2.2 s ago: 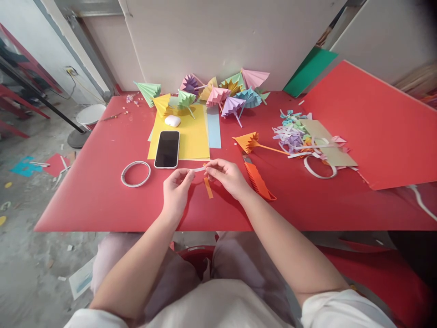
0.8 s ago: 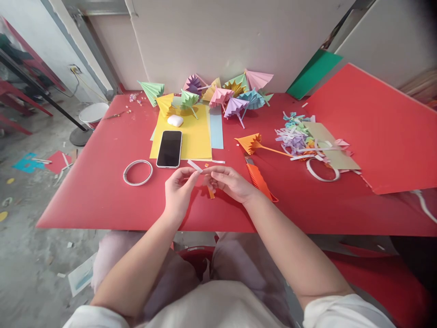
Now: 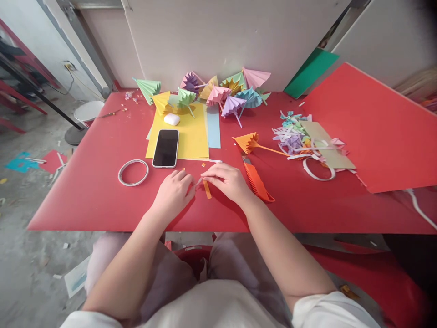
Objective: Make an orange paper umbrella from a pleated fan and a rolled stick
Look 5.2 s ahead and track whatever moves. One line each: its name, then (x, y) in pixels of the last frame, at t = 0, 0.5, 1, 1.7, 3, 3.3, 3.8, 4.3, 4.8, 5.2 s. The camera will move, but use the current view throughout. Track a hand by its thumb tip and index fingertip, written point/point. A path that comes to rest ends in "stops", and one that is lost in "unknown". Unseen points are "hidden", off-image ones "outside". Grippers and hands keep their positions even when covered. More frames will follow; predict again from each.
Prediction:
short white double-sided tape piece: (198, 183) (198, 184) (217, 161) (222, 171) (219, 190) (214, 193) stops
left hand: (193, 184)/(193, 187) (195, 185)/(193, 188) (206, 195)/(206, 194) (197, 201)/(201, 197) (227, 226)/(220, 204) (227, 224)/(220, 204) stops
right hand: (204, 176)/(200, 179) (203, 177)/(201, 181) (222, 159)/(221, 163) (229, 168)/(231, 172) (225, 186)/(228, 191) (219, 187)/(222, 193) (220, 190)/(222, 195) (223, 185)/(224, 197) (220, 190)/(223, 196) (219, 190)/(222, 196)

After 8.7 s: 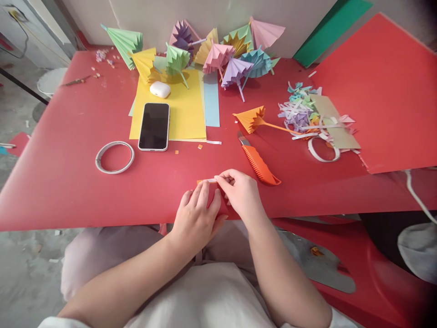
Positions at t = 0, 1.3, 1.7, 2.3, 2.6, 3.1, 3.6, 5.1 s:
right hand: (216, 175)/(218, 183) (217, 176)/(219, 183) (217, 176)/(218, 184) (217, 176)/(219, 183) (217, 176)/(219, 183) (217, 176)/(219, 183) (217, 177)/(220, 184) (224, 184)/(211, 180)

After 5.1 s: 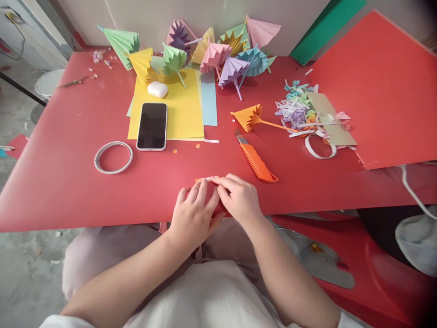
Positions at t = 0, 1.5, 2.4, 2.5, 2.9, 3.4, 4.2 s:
orange utility knife: (255, 159) (248, 155) (233, 188) (233, 188) (234, 188) (233, 186) (236, 188)
left hand: (219, 208)/(216, 189) (200, 184)/(197, 185) (203, 189)/(202, 191) (203, 188)/(202, 191) (201, 188)/(201, 191) (202, 189)/(201, 189) (205, 190)/(201, 187)
right hand: (223, 183)/(209, 178) (246, 161)/(245, 147) (238, 193)/(228, 182) (239, 193)/(228, 182) (238, 193)/(228, 182) (239, 193)/(228, 182) (245, 196)/(235, 185)

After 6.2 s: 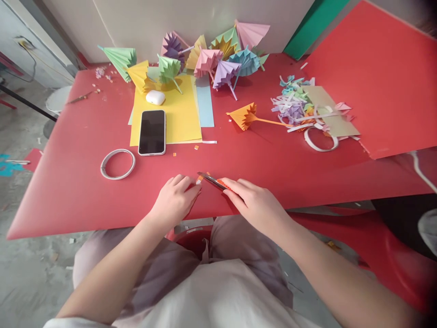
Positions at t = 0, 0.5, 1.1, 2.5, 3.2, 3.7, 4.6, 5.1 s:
short white double-sided tape piece: (198, 181) (198, 181) (199, 181) (199, 182) (198, 198) (192, 177) (197, 142) (199, 149)
small orange paper strip: (199, 179) (199, 180) (199, 180) (199, 182) (197, 199) (191, 178) (197, 142) (199, 150)
orange utility knife: (221, 184) (222, 190) (222, 189) (225, 193) (234, 172) (269, 160) (282, 166) (282, 166)
left hand: (197, 188)/(199, 187) (200, 195)/(204, 189) (198, 195)/(202, 191) (195, 197)/(200, 191) (193, 218)/(202, 204) (176, 184)/(190, 184) (193, 144)/(189, 138) (195, 151)/(194, 159)
right hand: (227, 190)/(220, 180) (228, 196)/(222, 187) (230, 195)/(223, 186) (237, 199)/(228, 189) (237, 178)/(232, 166) (269, 167)/(268, 155) (195, 134)/(200, 140) (194, 136)/(202, 144)

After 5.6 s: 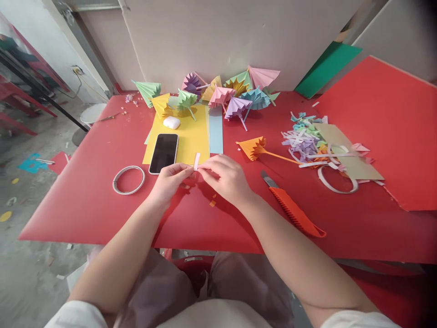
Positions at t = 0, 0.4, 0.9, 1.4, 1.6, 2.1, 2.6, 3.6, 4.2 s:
short white double-sided tape piece: (197, 161) (192, 161) (193, 164) (196, 166) (196, 167) (201, 166) (227, 156) (210, 188) (210, 188)
left hand: (194, 167)/(193, 173) (195, 168)/(194, 173) (195, 167)/(194, 174) (196, 169)/(195, 174) (196, 169)/(195, 175) (197, 171)/(196, 175) (192, 169)/(191, 174) (191, 167)/(194, 170) (184, 164)/(187, 169)
right hand: (202, 167)/(198, 171) (201, 168)/(197, 171) (200, 168)/(198, 172) (201, 168)/(198, 173) (201, 168)/(199, 174) (206, 164)/(207, 168) (231, 145)/(231, 152) (198, 168)/(199, 168) (202, 171)/(203, 172)

